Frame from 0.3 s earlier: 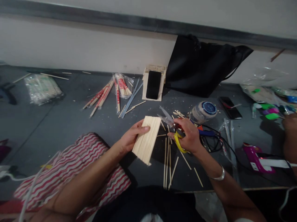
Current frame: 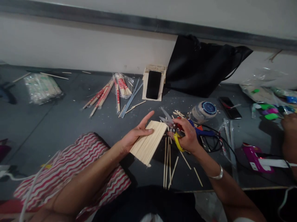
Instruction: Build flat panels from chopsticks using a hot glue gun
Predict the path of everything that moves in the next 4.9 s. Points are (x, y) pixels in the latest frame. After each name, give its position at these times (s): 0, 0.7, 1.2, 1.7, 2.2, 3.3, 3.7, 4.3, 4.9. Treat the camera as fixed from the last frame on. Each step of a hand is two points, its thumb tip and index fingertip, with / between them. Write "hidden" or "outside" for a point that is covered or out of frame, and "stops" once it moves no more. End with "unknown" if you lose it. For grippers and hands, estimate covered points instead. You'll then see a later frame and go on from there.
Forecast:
flat chopstick panel: (148, 142) (152, 127) (152, 125) (141, 118) (142, 121) (144, 123) (144, 124) (137, 116) (146, 127)
scissors with red and yellow handles: (174, 128) (175, 128) (177, 125) (172, 132) (168, 136) (166, 138) (166, 141) (172, 132) (173, 130)
left hand: (153, 131)/(154, 113) (146, 118)/(163, 133) (159, 130)/(158, 126) (143, 120)/(146, 114) (145, 121)/(148, 120) (147, 123)/(149, 123) (147, 125)/(151, 122) (140, 116)/(141, 113) (150, 124)/(152, 122)
right hand: (167, 130)/(169, 121) (167, 132)/(169, 123) (166, 132)/(168, 121) (165, 139)/(166, 125) (162, 148)/(161, 132) (162, 150)/(160, 135) (161, 151)/(159, 137) (164, 141)/(165, 126) (165, 133)/(168, 121)

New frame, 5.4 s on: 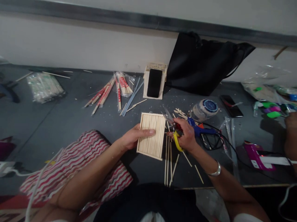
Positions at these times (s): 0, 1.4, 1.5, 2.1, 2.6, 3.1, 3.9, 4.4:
flat chopstick panel: (151, 136) (148, 138) (150, 137) (139, 116) (146, 114) (145, 120) (145, 119) (141, 126)
scissors with red and yellow handles: (174, 126) (175, 126) (176, 126) (178, 117) (179, 118) (176, 122) (213, 103) (212, 104)
left hand: (156, 133)/(159, 129) (152, 135)/(158, 131) (154, 134)/(159, 130) (146, 117)/(144, 112) (139, 117)/(143, 116) (135, 122)/(145, 117) (153, 131)/(144, 108) (140, 141)/(149, 117)
right hand: (165, 132)/(169, 120) (167, 131)/(169, 120) (168, 131)/(170, 120) (179, 122)/(178, 113) (180, 122)/(181, 113) (178, 127)/(178, 118) (208, 107)/(214, 99) (208, 111)/(211, 102)

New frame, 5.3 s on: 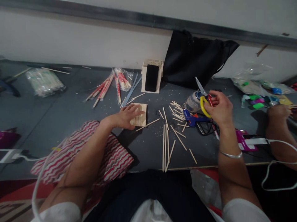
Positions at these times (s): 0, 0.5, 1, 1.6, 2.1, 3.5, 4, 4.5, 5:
scissors with red and yellow handles: (205, 96) (195, 135) (196, 134) stops
wooden chopstick piece: (148, 125) (148, 125) (148, 125) (148, 125) (156, 117) (156, 113) (158, 117) stops
left hand: (132, 126)/(144, 113) (127, 121)/(141, 114) (129, 121)/(137, 116) (143, 120)/(146, 106) (156, 120)/(156, 123) (161, 117)/(161, 120) (163, 120)/(163, 125) (163, 122)/(166, 126) (163, 122)/(165, 127)
right hand: (203, 102)/(206, 94) (201, 141)/(195, 134) (199, 135)/(194, 132) (159, 120)/(156, 120) (165, 111)/(161, 112) (164, 112)/(164, 115) (159, 113)/(159, 116) stops

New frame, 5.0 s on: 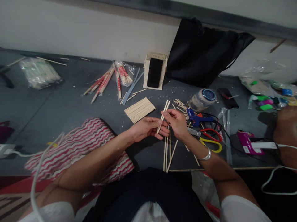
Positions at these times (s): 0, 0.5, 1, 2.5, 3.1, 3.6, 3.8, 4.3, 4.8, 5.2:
wooden chopstick piece: (162, 116) (162, 116) (164, 117) (164, 110) (155, 106) (152, 101) (151, 100) (150, 100) (153, 105) (144, 97)
wooden chopstick piece: (164, 117) (164, 116) (166, 118) (165, 111) (157, 108) (154, 104) (154, 102) (153, 102) (155, 107) (145, 97)
wooden chopstick piece: (186, 147) (186, 147) (186, 147) (186, 147) (186, 147) (186, 147) (186, 147) (186, 147) (182, 136) (164, 104)
long wooden chopstick: (164, 150) (164, 150) (164, 150) (164, 150) (164, 150) (164, 150) (164, 150) (168, 139) stops
long wooden chopstick: (167, 150) (167, 150) (167, 150) (167, 150) (167, 150) (168, 140) (169, 137) stops
left hand: (165, 121)/(168, 126) (166, 122)/(165, 127) (167, 125)/(165, 128) (158, 115)/(152, 118) (157, 113)/(153, 117) (154, 107)/(153, 112) (154, 106)/(152, 111) (152, 106)/(152, 110) (157, 110)/(156, 114) (150, 99)/(149, 106)
right hand: (161, 112)/(162, 115) (162, 112)/(162, 114) (164, 112)/(166, 119) (175, 103)/(173, 110) (167, 110)/(170, 115) (167, 133)/(170, 136) (170, 131)/(170, 133) (171, 143)/(166, 144) (182, 140)/(184, 143) (169, 116)/(170, 116)

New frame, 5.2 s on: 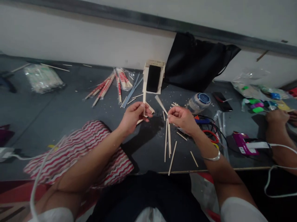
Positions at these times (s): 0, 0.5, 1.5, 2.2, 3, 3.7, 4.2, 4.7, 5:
wooden chopstick piece: (144, 101) (157, 112) (161, 118) (161, 117) (155, 111) (153, 108) (155, 109) (159, 112) (158, 112)
wooden chopstick piece: (145, 101) (158, 114) (162, 118) (162, 118) (156, 112) (154, 109) (156, 110) (160, 113) (160, 113)
wooden chopstick piece: (163, 107) (163, 119) (164, 119) (164, 118) (171, 112) (177, 114) (177, 114) hidden hidden
wooden chopstick piece: (173, 158) (173, 158) (173, 158) (173, 158) (173, 158) (173, 158) (172, 157) (166, 124) (162, 118)
left hand: (150, 103)/(148, 109) (161, 118)/(157, 123) (165, 124)/(160, 127) (164, 125)/(160, 127) (161, 119)/(156, 121) (158, 114)/(154, 117) (161, 115)/(156, 118) (163, 120)/(158, 123) (163, 119)/(158, 123)
right hand: (167, 118)/(169, 118) (162, 112)/(164, 115) (162, 108)/(166, 117) (162, 108)/(165, 118) (173, 101)/(173, 108) (178, 151)/(171, 150) (177, 149)/(177, 151) (171, 119)/(169, 123) (166, 114)/(164, 114)

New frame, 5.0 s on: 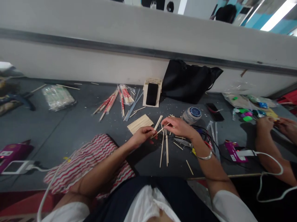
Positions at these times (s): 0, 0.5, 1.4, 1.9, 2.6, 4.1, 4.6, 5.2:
wooden chopstick piece: (156, 126) (153, 124) (156, 126) (156, 126) (156, 127) (151, 120) (152, 122) (147, 117)
wooden chopstick piece: (158, 126) (155, 124) (157, 126) (157, 127) (157, 127) (153, 121) (155, 122) (149, 117)
wooden chopstick piece: (159, 131) (157, 126) (159, 126) (159, 127) (159, 127) hidden hidden hidden
left hand: (160, 132)/(157, 135) (159, 130)/(153, 133) (159, 131)/(157, 134) (159, 132)/(158, 134) (159, 133)/(157, 135) (155, 127)/(153, 128) (156, 129)/(154, 128) (152, 122)/(150, 124)
right hand: (164, 127)/(162, 127) (160, 119)/(162, 114) (155, 121)/(160, 126) stops

